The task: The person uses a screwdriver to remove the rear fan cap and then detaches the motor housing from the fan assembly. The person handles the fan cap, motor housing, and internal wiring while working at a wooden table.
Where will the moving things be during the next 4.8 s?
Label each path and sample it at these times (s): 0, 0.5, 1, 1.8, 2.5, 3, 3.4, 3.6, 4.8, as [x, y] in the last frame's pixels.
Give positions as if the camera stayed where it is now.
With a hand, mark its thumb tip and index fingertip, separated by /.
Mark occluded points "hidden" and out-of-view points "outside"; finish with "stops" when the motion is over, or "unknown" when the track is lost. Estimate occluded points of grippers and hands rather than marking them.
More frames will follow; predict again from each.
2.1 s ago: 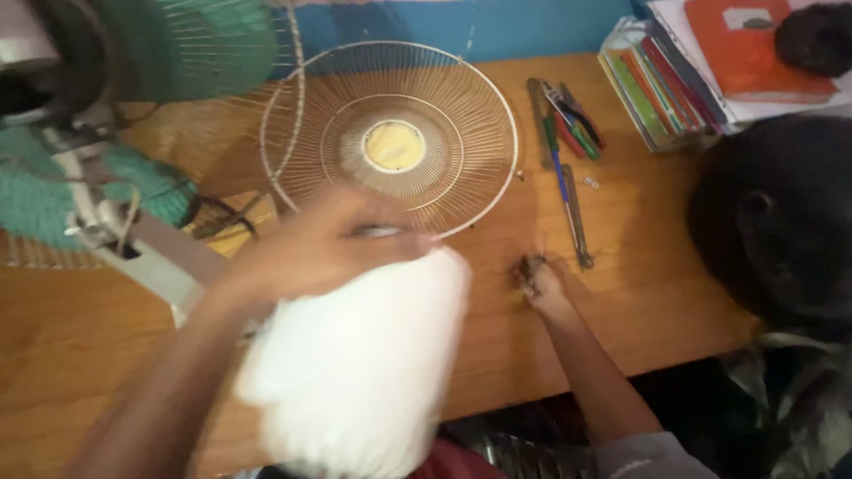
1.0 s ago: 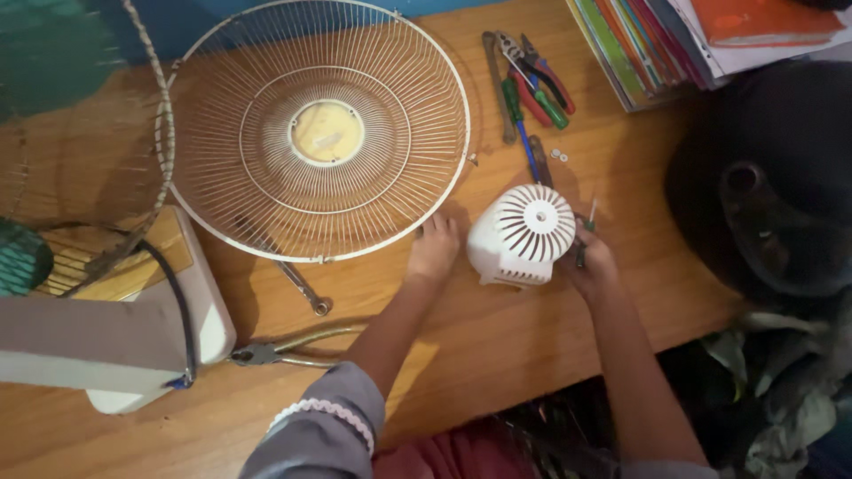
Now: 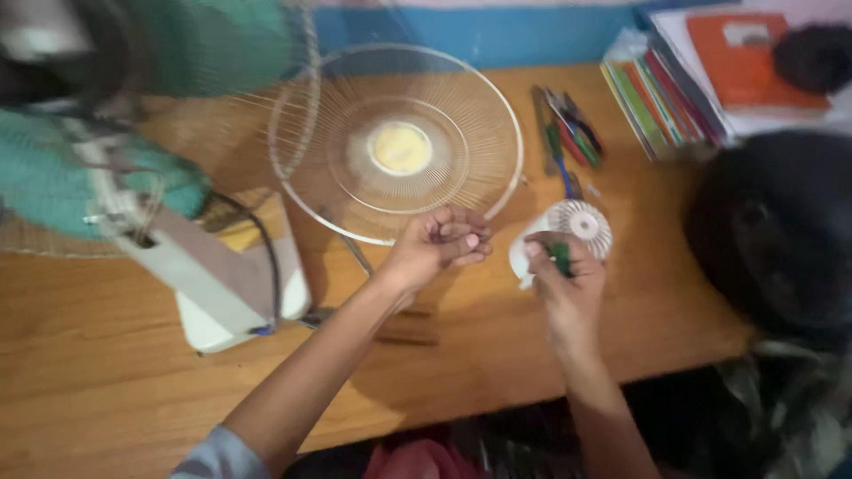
green-handled screwdriver: [560, 257] [304, 121] outside outside outside outside outside outside outside
table fan with teal blades: [113, 133] [113, 133] [17, 45] [37, 43] [27, 32] [26, 31] [32, 32] [28, 34] [19, 36]
left hand: [475, 239]/[482, 223] [213, 140]/[202, 106] outside outside outside outside outside outside outside
right hand: [535, 247]/[534, 244] [249, 134]/[256, 120] outside outside outside outside outside outside outside

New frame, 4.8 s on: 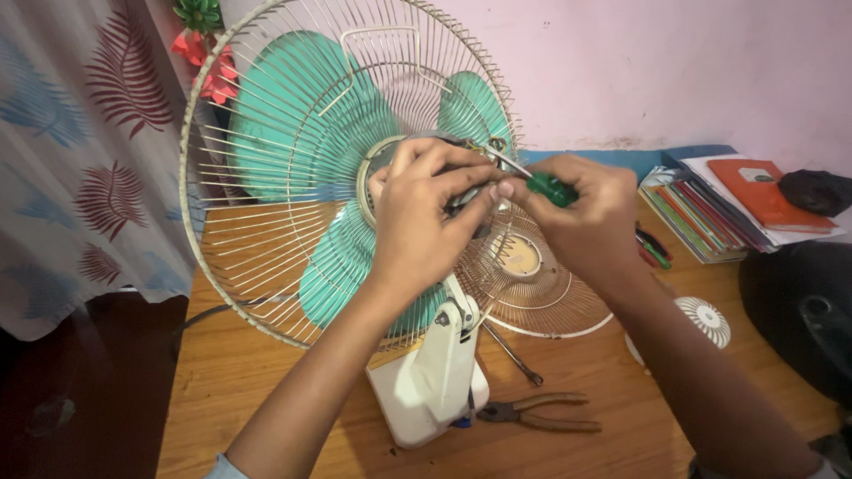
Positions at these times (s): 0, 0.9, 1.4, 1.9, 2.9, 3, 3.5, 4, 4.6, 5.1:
green-handled screwdriver: [539, 181] [543, 163] [519, 161] [523, 161] [537, 152] [555, 128] [569, 124] [536, 177] [523, 164] [554, 144]
table fan with teal blades: [387, 209] [377, 207] [382, 208] [388, 218] [452, 208] [454, 209] [465, 204] [463, 207] [471, 212] [464, 206]
left hand: [498, 195]/[493, 178] [498, 198]/[492, 175] [491, 202]/[494, 179] [492, 202]/[493, 173] [520, 188]/[524, 169] [521, 183]/[519, 169] [524, 181]/[510, 173] [514, 184]/[502, 183] [507, 193]/[516, 163] [515, 184]/[509, 171]
right hand: [505, 183]/[519, 176] [510, 197]/[502, 188] [516, 196]/[505, 183] [505, 191]/[500, 177] [516, 175]/[515, 165] [528, 144]/[529, 141] [545, 135]/[547, 146] [514, 182]/[512, 169] [502, 180]/[517, 177] [526, 152]/[528, 153]

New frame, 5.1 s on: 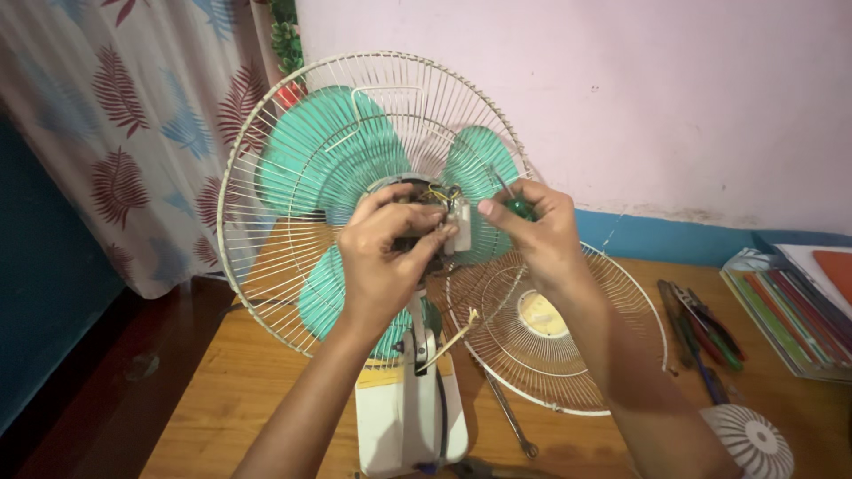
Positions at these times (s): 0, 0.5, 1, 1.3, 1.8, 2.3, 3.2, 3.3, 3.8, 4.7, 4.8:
green-handled screwdriver: [513, 201] [463, 236] [444, 256] [518, 210] [517, 194] [482, 235] [412, 238] [420, 236] [422, 216] [518, 390] [525, 402]
table fan with teal blades: [390, 242] [390, 239] [386, 246] [371, 239] [349, 234] [350, 230] [344, 232] [346, 236] [342, 242] [364, 244] [377, 239]
left hand: [445, 230]/[438, 218] [439, 236]/[434, 207] [437, 240]/[436, 203] [427, 230]/[427, 203] [432, 219]/[433, 205] [432, 257]/[429, 209] [418, 246]/[429, 216] [421, 247]/[433, 217] [429, 238]/[433, 226] [431, 227]/[432, 214] [432, 227]/[437, 215]
right hand: [480, 204]/[489, 206] [449, 234]/[449, 217] [470, 233]/[446, 223] [479, 216]/[476, 202] [498, 191]/[486, 221] [464, 235]/[471, 232] [456, 244]/[450, 237] [458, 242]/[455, 229] [444, 245]/[440, 216] [532, 397]/[526, 393] [516, 406]/[524, 405]

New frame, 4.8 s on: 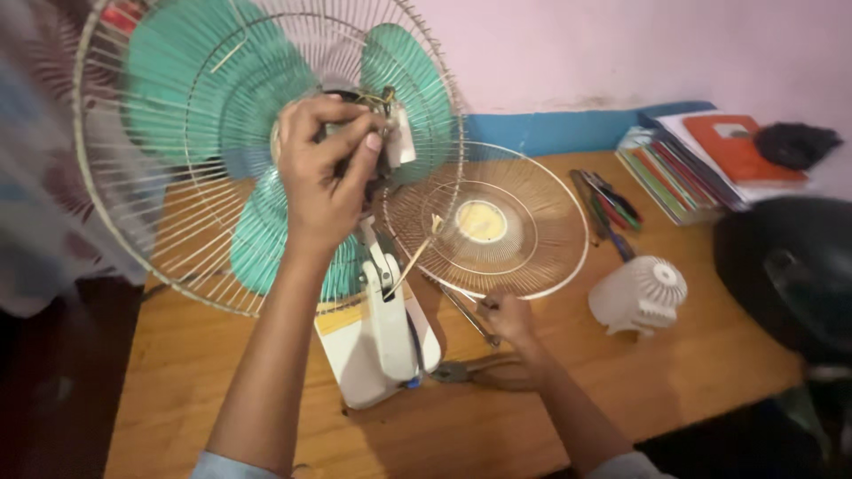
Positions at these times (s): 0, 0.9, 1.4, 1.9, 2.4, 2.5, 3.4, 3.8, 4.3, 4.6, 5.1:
green-handled screwdriver: [485, 305] [492, 325] stops
table fan with teal blades: [313, 166] [293, 163] [250, 157] [255, 161] [260, 164] [258, 165] [258, 162] [260, 162] [291, 135] [303, 129] [313, 129]
left hand: [372, 141]/[375, 125] [371, 144]/[370, 122] [363, 152]/[356, 115] [364, 161]/[358, 123] [368, 159]/[360, 125] [367, 158]/[362, 121] [365, 159]/[357, 127] [367, 160]/[352, 117] [373, 161]/[354, 137] [372, 167]/[352, 153] [376, 166]/[353, 159]
right hand: [478, 310]/[484, 308] [376, 110]/[395, 128] [359, 135]/[373, 127] [378, 149]/[370, 131] [375, 148]/[370, 119] [376, 143]/[379, 127] [377, 143]/[373, 126] [396, 145]/[396, 127] [432, 175]/[435, 158] [437, 179]/[438, 162] [410, 167]/[406, 149]

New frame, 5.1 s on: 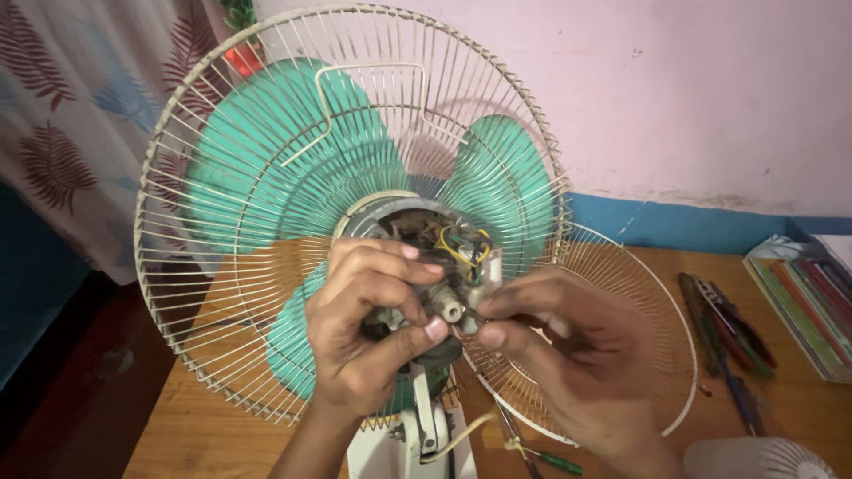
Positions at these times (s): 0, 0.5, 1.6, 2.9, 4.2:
table fan with teal blades: [375, 263] [359, 266] [307, 286] [321, 320] [322, 321]
left hand: [445, 326]/[418, 313] [439, 321]/[414, 310] [417, 323]/[393, 309] [425, 323]/[397, 314] [425, 323]/[398, 311]
right hand: [491, 334]/[491, 314] [461, 334]/[466, 313] [460, 335]/[437, 335] [458, 309]/[461, 297] [451, 326]/[441, 303]

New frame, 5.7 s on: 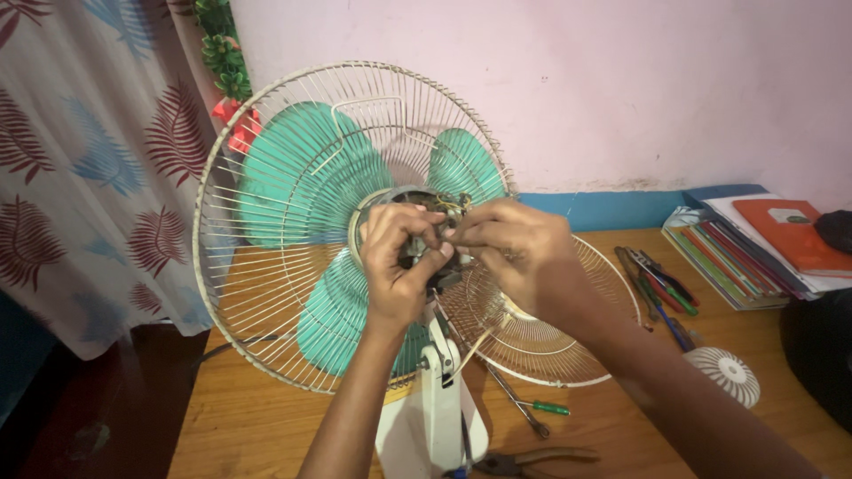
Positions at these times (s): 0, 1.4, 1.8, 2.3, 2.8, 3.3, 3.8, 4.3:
table fan with teal blades: [382, 255] [379, 253] [379, 254] [375, 258] [365, 259] [352, 255] [370, 258] [399, 252]
left hand: [449, 249]/[431, 242] [446, 247]/[431, 243] [449, 246]/[431, 242] [450, 246]/[430, 242] [446, 245]/[428, 241] [443, 246]/[428, 238] [191, 254]/[171, 242] [307, 310]/[319, 309]
right hand: [472, 248]/[459, 238] [467, 243]/[459, 227] [468, 247]/[458, 228] [455, 234]/[457, 215] [445, 236]/[464, 234] [463, 231]/[473, 223] [499, 248]/[493, 232] [523, 248]/[508, 249]

